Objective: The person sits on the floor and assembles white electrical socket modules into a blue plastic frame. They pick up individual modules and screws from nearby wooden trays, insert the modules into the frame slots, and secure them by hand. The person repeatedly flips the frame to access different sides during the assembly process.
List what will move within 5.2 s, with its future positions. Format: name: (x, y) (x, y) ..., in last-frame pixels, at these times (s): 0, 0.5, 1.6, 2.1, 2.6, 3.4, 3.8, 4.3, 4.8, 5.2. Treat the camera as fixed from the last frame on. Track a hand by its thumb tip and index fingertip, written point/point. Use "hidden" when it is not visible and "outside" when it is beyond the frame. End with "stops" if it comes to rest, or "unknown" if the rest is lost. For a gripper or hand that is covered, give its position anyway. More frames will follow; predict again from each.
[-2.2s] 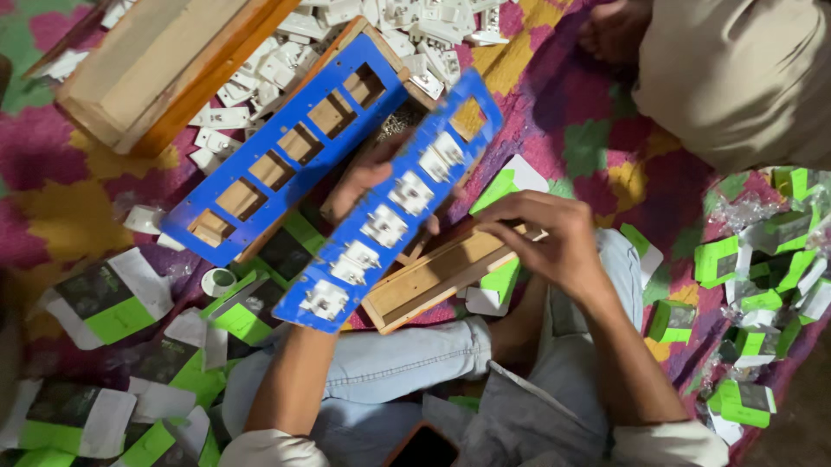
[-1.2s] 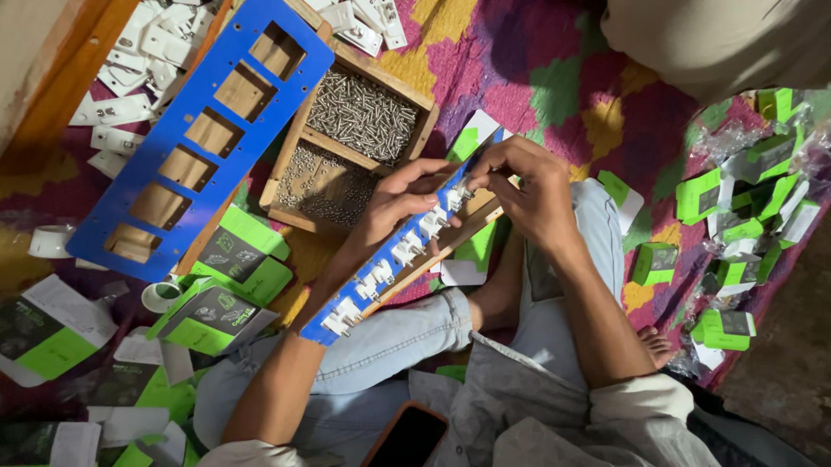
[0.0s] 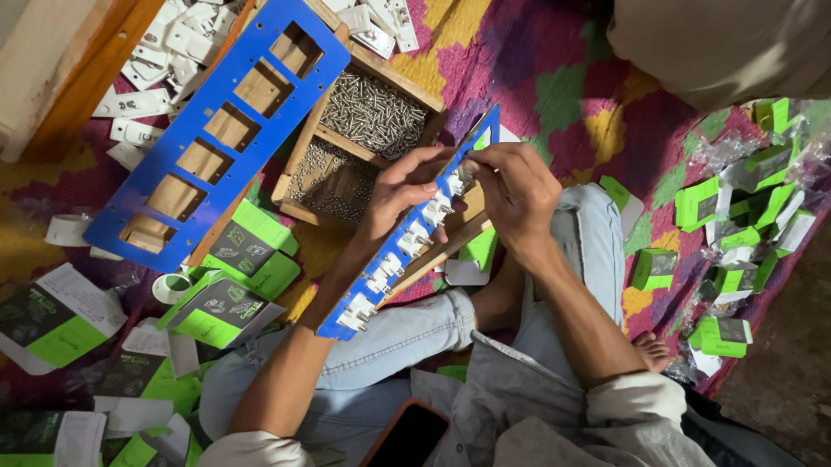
blue frame with white sockets and switches: (410, 226) (408, 230) (398, 236) (400, 236) (398, 235) (399, 244) (390, 140) (350, 121) (337, 100) (314, 95)
left hand: (429, 188)/(454, 154) (431, 192)/(459, 158) (422, 182)/(460, 158) (420, 181)/(456, 158) (421, 179)/(456, 156) (433, 180)/(460, 158) (411, 185)/(432, 192) (407, 175)/(413, 123) (410, 169)/(402, 118) (405, 165)/(392, 105)
right hand: (474, 161)/(481, 154) (476, 145)/(500, 111) (465, 165)/(461, 124) (477, 148)/(463, 114) (463, 160)/(462, 120) (471, 154)/(475, 139) (497, 138)/(469, 154) (470, 189)/(417, 218) (440, 203)/(430, 187) (449, 177)/(437, 177)

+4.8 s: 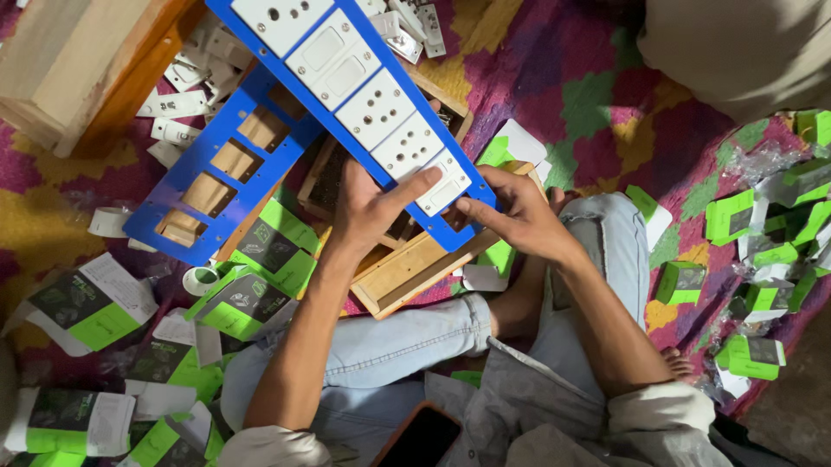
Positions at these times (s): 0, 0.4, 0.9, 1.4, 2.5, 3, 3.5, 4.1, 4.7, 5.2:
blue frame with white sockets and switches: (364, 104) (341, 98) (326, 91) (388, 99) (341, 85) (371, 97) (364, 87) (378, 102) stops
white socket module: hidden hidden hidden hidden hidden hidden hidden (437, 224) (432, 245) (421, 239)
left hand: (432, 173)/(426, 122) (428, 169)/(416, 110) (365, 131)/(384, 100) (398, 148)/(414, 147) (376, 158)/(394, 113) (320, 139)/(403, 114) (312, 129)/(402, 105) (324, 131)/(414, 121) stops
right hand: (460, 207)/(451, 191) (471, 182)/(458, 181) (470, 184)/(454, 181) (460, 200)/(451, 191) (453, 138)/(444, 123) unknown

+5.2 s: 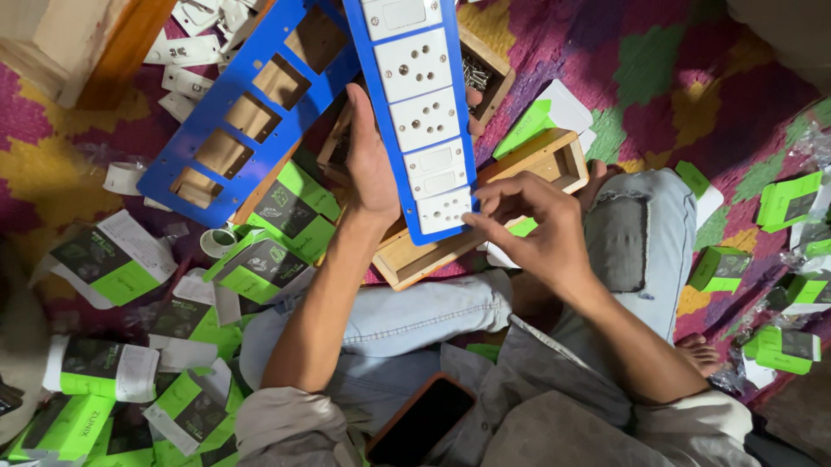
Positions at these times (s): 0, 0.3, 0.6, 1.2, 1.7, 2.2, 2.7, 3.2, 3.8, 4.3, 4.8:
blue frame with white sockets and switches: (412, 62) (410, 61) (410, 56) (404, 50) (400, 50) (381, 40) (347, 29) (355, 27) (363, 32) (373, 39) (386, 43)
white socket module: (445, 210) (445, 209) (443, 211) (441, 212) (443, 212) (420, 203) (412, 194) (417, 191) (423, 193) (433, 201) (443, 204)
small metal screw: hidden hidden hidden hidden hidden hidden hidden hidden (492, 199) (461, 202) (464, 195)
left hand: (343, 86)/(449, 82) (342, 86)/(450, 81) (341, 85)/(450, 76) (339, 87)/(447, 77) (334, 84)/(443, 69) (308, 83)/(419, 57) (278, 69)/(391, 37) (287, 65)/(398, 31) (304, 75)/(408, 38) (321, 87)/(419, 51) (335, 90)/(429, 52)
right hand: (473, 220)/(481, 195) (460, 232)/(481, 196) (460, 230)/(491, 176) (457, 236)/(471, 196) (456, 238)/(480, 193) (504, 164)/(509, 141) (464, 113)/(453, 96) (463, 96)/(462, 85) (505, 194)/(501, 184) (475, 203)/(471, 199) (472, 195)/(472, 189)

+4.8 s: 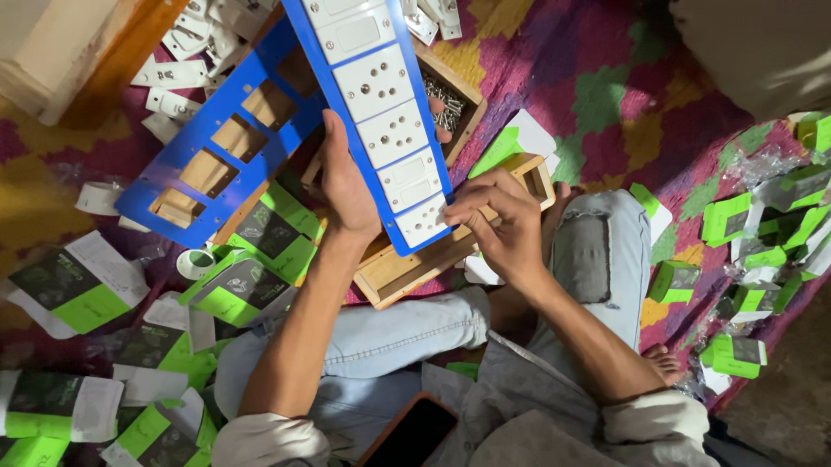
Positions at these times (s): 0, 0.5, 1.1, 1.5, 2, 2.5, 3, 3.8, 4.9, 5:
blue frame with white sockets and switches: (367, 71) (376, 75) (402, 40) (380, 33) (397, 30) (389, 130) (471, 263) (329, 162) (444, 235) (445, 244)
white socket module: (423, 222) (426, 222) (458, 189) (448, 185) (460, 181) (513, 218) (567, 252) (365, 286) (464, 151) (471, 168)
left hand: (320, 114)/(407, 81) (340, 119)/(416, 85) (464, 190)/(431, 114) (452, 182)/(429, 105) (491, 188)/(385, 117) (491, 228)/(517, 197) (538, 294)/(539, 222) (239, 87)/(336, 55) (421, 146)/(483, 154) (432, 164)/(485, 175)
right hand: (449, 214)/(449, 208) (446, 214)/(455, 190) (480, 175)/(476, 157) (475, 183)/(466, 153) (485, 174)/(483, 145) (529, 195)/(513, 171) (579, 173)/(545, 171) (414, 191)/(392, 167) (505, 195)/(517, 197) (513, 206)/(523, 205)

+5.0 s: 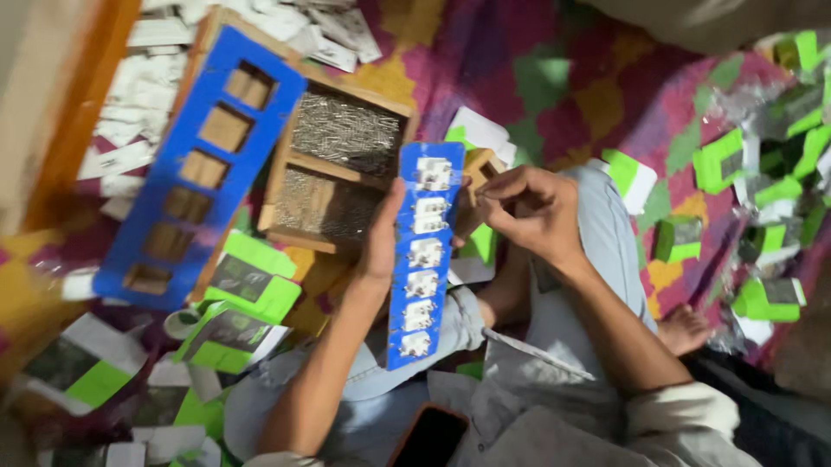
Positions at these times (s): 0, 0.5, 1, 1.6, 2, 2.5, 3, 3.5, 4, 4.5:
white socket module: (434, 174) (436, 186) (432, 180) (427, 176) (431, 176) (427, 175) (416, 169) stops
left hand: (393, 179)/(450, 177) (396, 192)/(444, 194) (392, 185)/(444, 189) (385, 182)/(444, 193) (388, 183)/(445, 189) (385, 183)/(444, 190) (372, 178)/(439, 184) stops
right hand: (481, 202)/(491, 199) (470, 190)/(466, 176) (459, 187)/(458, 175) (453, 186)/(455, 168) (452, 185)/(455, 169) (451, 184)/(457, 170) (447, 203)/(447, 171) (448, 202)/(449, 173) (443, 205)/(445, 164) (440, 204)/(443, 163)

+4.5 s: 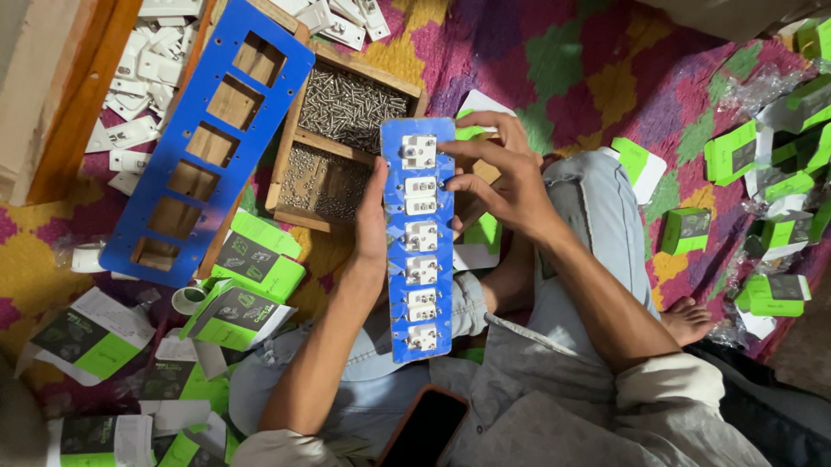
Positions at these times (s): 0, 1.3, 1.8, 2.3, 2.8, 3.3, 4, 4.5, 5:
blue frame with white sockets and switches: (421, 235) (422, 219) (393, 212) (392, 212) (397, 215) (408, 216) (430, 229) stops
white socket module: (418, 152) (401, 165) (356, 158) (359, 154) (365, 155) (378, 149) (412, 161) stops
left hand: (374, 159)/(448, 165) (411, 171)/(398, 131) (369, 156)/(358, 137) (371, 153)/(364, 134) (379, 155)/(372, 138) (387, 149)/(383, 142) (423, 163)/(416, 150) (431, 165)/(421, 146) (433, 166)/(390, 128)
right hand: (447, 189)/(452, 147) (434, 198)/(437, 167) (383, 122)/(365, 95) (365, 129)/(359, 105) (443, 151)/(443, 141) (447, 165)/(445, 158) (446, 162)/(445, 153) (441, 167)/(444, 156) (438, 150)/(442, 136)

